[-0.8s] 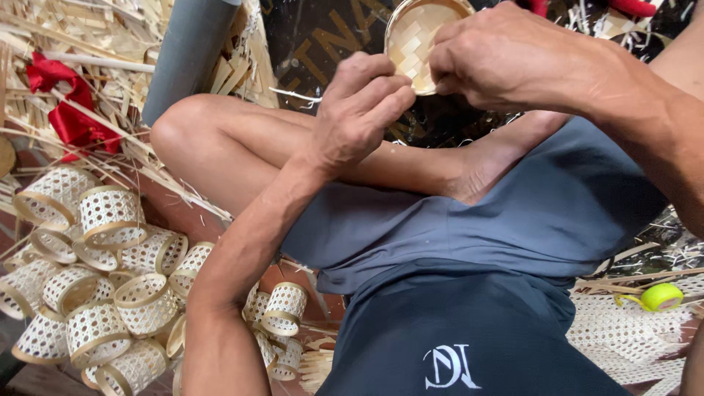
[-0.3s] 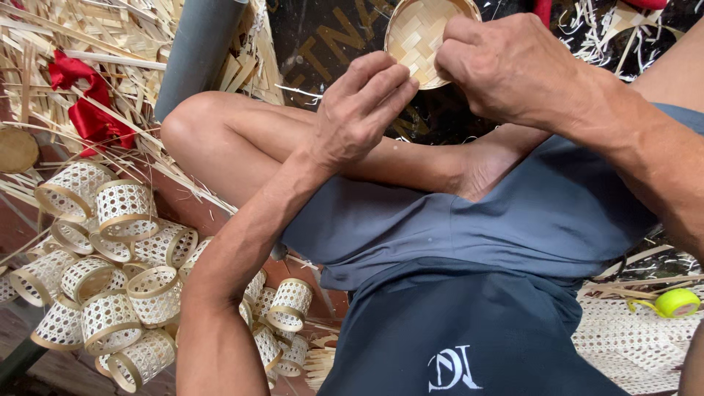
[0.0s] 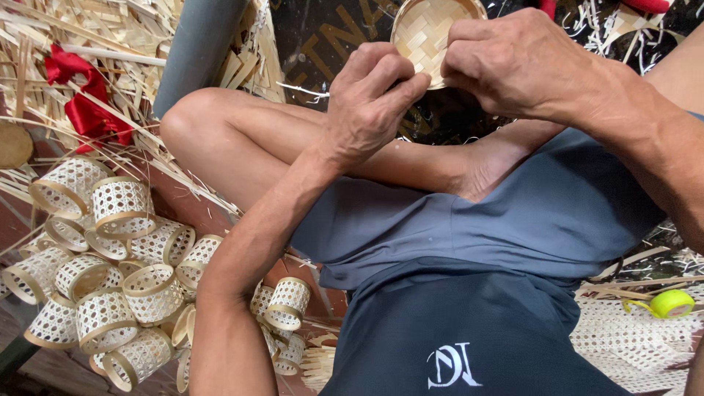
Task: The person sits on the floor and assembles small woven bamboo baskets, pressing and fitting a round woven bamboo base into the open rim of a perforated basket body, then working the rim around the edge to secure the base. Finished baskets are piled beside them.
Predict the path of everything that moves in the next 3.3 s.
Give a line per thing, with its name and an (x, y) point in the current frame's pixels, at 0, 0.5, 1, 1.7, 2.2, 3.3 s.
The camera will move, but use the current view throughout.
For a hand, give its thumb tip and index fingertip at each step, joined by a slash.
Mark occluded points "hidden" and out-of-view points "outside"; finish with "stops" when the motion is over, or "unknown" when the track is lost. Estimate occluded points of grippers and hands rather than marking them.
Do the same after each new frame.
small round woven bamboo basket: (438, 40) (436, 43) (436, 53) (437, 55) (438, 44) (442, 50)
left hand: (416, 93)/(426, 77) (419, 98)/(421, 87) (425, 107)/(432, 99) (429, 108)/(436, 99) (419, 101)/(436, 87) (446, 103)/(455, 79)
right hand: (450, 79)/(453, 73) (448, 83)/(446, 74) (454, 94)/(447, 90) (464, 98)/(452, 94) (465, 43)/(463, 33) (468, 83)/(469, 74)

